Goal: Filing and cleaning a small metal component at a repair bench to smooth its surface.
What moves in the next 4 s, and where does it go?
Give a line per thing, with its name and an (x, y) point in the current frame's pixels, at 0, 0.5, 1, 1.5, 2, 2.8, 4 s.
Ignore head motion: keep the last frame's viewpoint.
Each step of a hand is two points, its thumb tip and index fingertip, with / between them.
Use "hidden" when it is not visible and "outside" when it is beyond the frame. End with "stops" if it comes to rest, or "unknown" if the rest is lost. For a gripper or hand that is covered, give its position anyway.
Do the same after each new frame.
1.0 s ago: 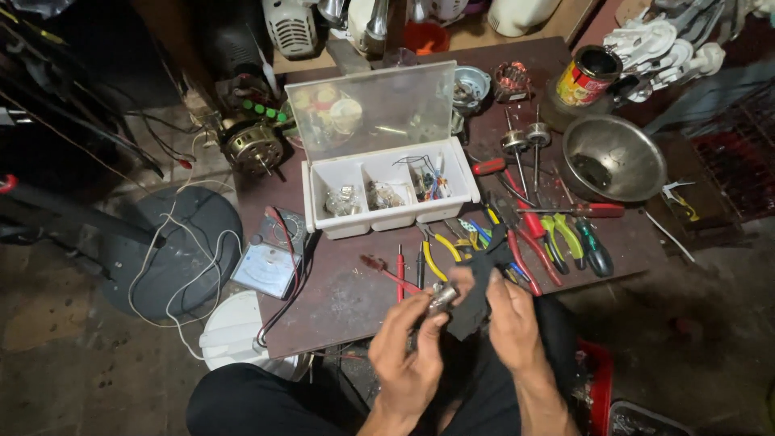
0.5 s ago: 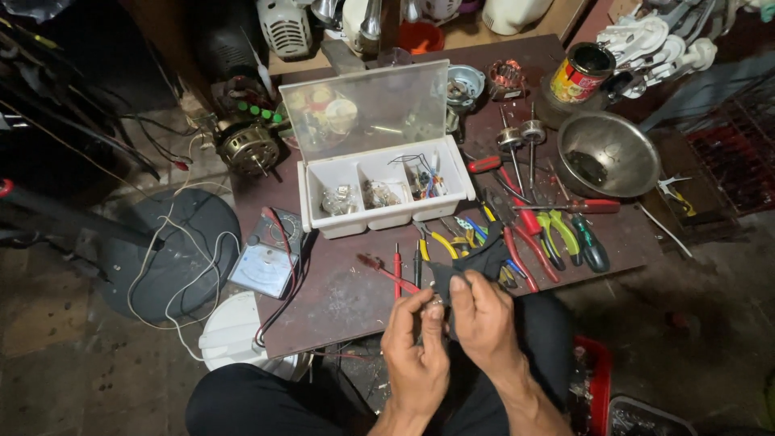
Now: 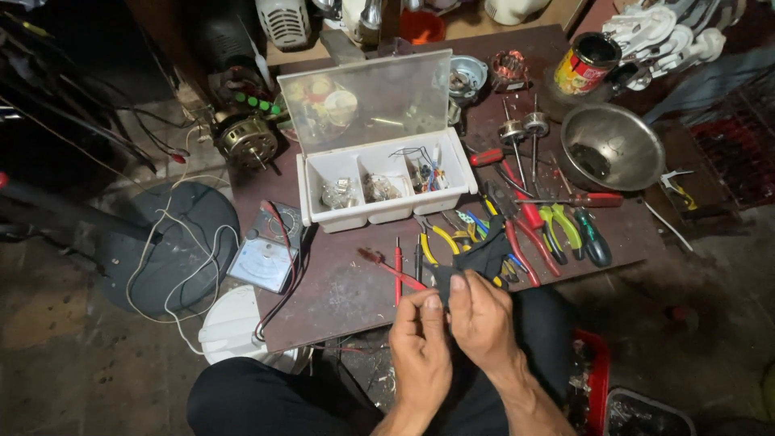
dark abrasive cloth: (475, 262) (472, 262) (474, 260) (475, 264) (472, 258) (474, 257) (494, 262)
left hand: (432, 301)/(442, 300) (434, 298)/(443, 298) (428, 289)/(438, 310) (428, 290)/(435, 312) (427, 295)/(442, 292) (425, 308)/(444, 293) (332, 199)/(329, 195)
right hand: (458, 281)/(462, 302) (454, 281)/(456, 299) (451, 280)/(455, 296) (448, 287)/(451, 285) (451, 281)/(456, 302) (453, 284)/(448, 303) (502, 275)/(493, 235)

